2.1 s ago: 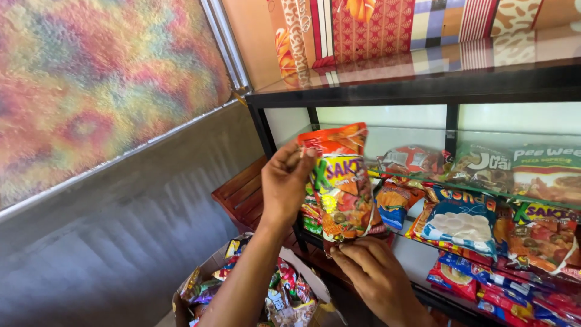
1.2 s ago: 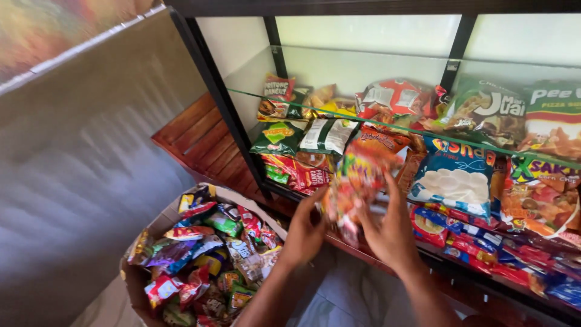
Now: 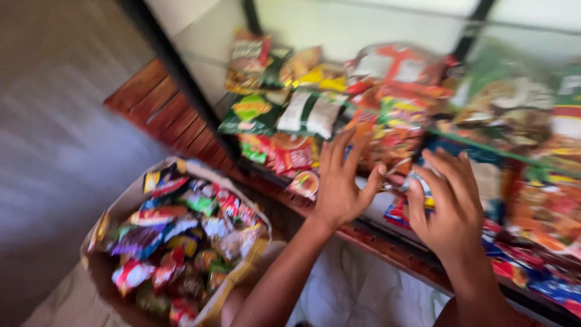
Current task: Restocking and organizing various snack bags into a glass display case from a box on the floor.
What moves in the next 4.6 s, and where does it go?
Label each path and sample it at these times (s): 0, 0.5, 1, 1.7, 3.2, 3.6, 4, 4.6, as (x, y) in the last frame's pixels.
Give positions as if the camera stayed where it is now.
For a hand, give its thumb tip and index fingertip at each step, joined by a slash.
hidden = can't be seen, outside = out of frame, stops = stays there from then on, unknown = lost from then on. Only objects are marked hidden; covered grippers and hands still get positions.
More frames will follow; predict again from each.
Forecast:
green Super Crunch corn chips bag: hidden hidden (218, 260) (222, 249) (368, 140) (355, 114) (330, 120) (278, 212)
left hand: (379, 168)/(364, 136) (234, 237)/(229, 229) (210, 276)/(206, 272) (189, 261)/(181, 255) (316, 249)/(328, 202) outside/(262, 218) outside/(297, 229) outside/(179, 313)
right hand: (410, 181)/(414, 168) (255, 254)/(251, 246) (226, 266)/(223, 258) (227, 246)/(232, 234) (543, 120)/(514, 91) unknown

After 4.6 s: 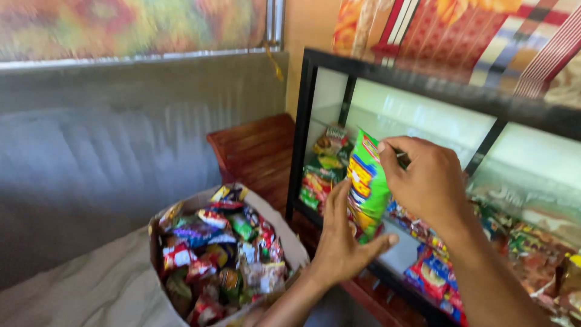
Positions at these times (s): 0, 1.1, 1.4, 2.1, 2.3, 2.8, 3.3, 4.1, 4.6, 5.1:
green Super Crunch corn chips bag: (368, 186) (349, 198) (342, 153) (333, 147) stops
green Super Crunch corn chips bag: hidden hidden hidden hidden hidden hidden hidden (240, 285) (254, 272) (344, 201)
left hand: (386, 235)/(348, 181) (342, 197)/(349, 199) (326, 162)/(317, 155) (335, 156)/(327, 146) (335, 157)/(324, 148) (338, 180)/(333, 158) (279, 260)/(272, 245) (241, 302)/(232, 290) (241, 266)/(231, 260) (331, 176)/(331, 176)
right hand: (381, 149)/(383, 142) (351, 208)/(360, 181) (337, 162)/(352, 146) (325, 176)/(334, 154) (328, 178)/(338, 154) (361, 190)/(363, 175) (292, 236)/(290, 228) (245, 291)/(243, 279) (263, 280)/(265, 255) (355, 230)/(360, 211)

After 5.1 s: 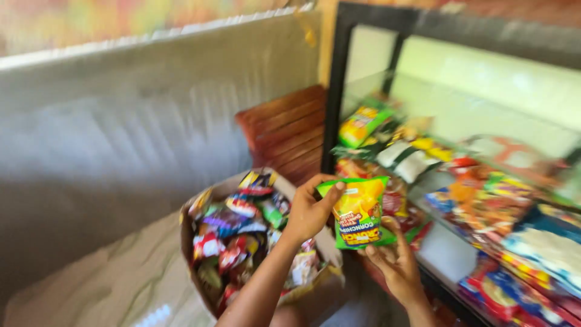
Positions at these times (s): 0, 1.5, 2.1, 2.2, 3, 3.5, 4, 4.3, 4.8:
green Super Crunch corn chips bag: (358, 213) (497, 213) (535, 248) (505, 266) (536, 312) (564, 191) (564, 174) outside outside
left hand: (340, 186)/(342, 184) (498, 142)/(490, 138) (494, 156)/(481, 130) (462, 176)/(465, 147) (500, 294)/(483, 259) (554, 193)/(538, 168) (562, 181)/(541, 155) outside/(558, 166) (576, 217)/(559, 181)
right hand: (371, 246)/(380, 220) (507, 277)/(515, 263) (505, 303)/(532, 297) (505, 316)/(528, 319) outside/(577, 310) (573, 246)/outside outside outside outside

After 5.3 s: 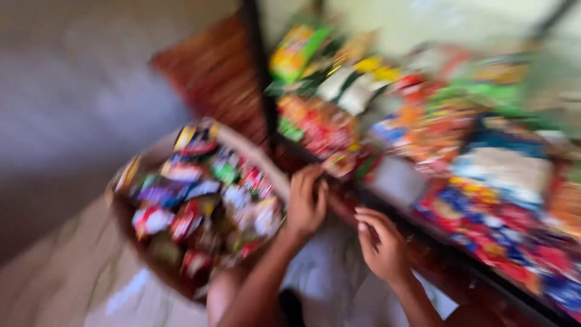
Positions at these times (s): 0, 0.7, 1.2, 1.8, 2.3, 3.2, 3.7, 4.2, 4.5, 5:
brown Mang Juan chicharron bag: (237, 199) (236, 196) (230, 194) (335, 214) (490, 242) outside outside outside outside outside
left hand: (325, 183)/(322, 169) (242, 213)/(229, 206) (236, 198)/(224, 201) (324, 204)/(321, 194) (472, 186)/(454, 200) outside outside (573, 216)/(568, 194) outside/(568, 279) (498, 286)/(492, 259)
right hand: (362, 223)/(360, 214) (250, 198)/(247, 190) (241, 199)/(249, 180) (348, 215)/(354, 206) (488, 263)/(491, 247) (539, 317)/(553, 324) (515, 282)/(517, 260) outside outside outside

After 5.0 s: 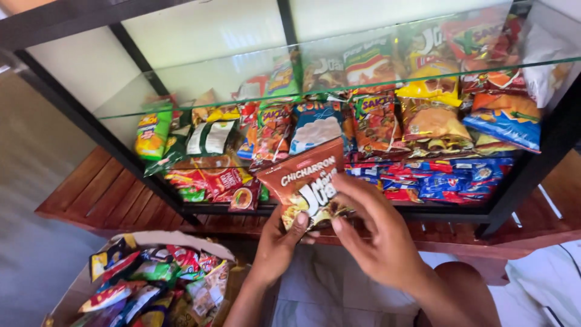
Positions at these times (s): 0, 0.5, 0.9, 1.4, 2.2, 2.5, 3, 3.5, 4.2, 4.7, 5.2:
brown Mang Juan chicharron bag: (310, 186) (423, 92) (412, 44) (406, 47) stops
orange Sakto corn chips bag: (207, 257) (207, 257) (207, 257) (207, 257) (207, 257) (207, 257) (207, 257) (207, 262) (200, 272) (225, 224) (267, 215)
left hand: (306, 217)/(306, 203) (380, 131)/(366, 107) (386, 86)/(363, 53) (382, 92)/(361, 58) (231, 233)/(229, 225) (190, 261)/(184, 255) (195, 279)/(184, 279) (192, 284)/(179, 296) (209, 278)/(188, 274) (219, 241)/(203, 218) (237, 193)/(237, 186)
right hand: (334, 226)/(333, 185) (415, 129)/(425, 104) (401, 88)/(415, 50) (413, 100)/(434, 57) (275, 269)/(272, 264) (201, 273)/(198, 267) (215, 269)/(216, 264) (203, 268)/(205, 250) (201, 276)/(200, 270) (225, 230)/(228, 219) (292, 244)/(290, 213)

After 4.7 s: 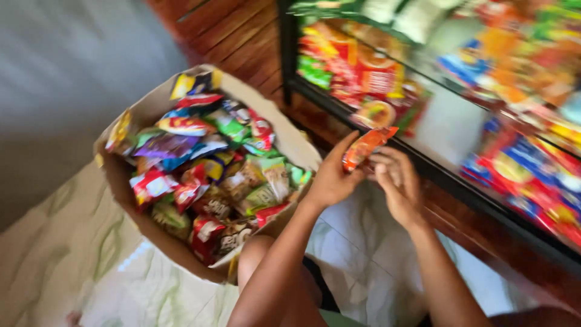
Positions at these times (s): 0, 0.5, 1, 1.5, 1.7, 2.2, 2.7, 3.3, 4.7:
orange Sakto corn chips bag: (367, 148) (509, 212) outside hidden hidden outside hidden outside (516, 6)
left hand: (361, 169)/(354, 130) (575, 185)/(556, 162) unknown
right hand: (380, 165)/(382, 149) (528, 278)/(542, 229) outside outside unknown

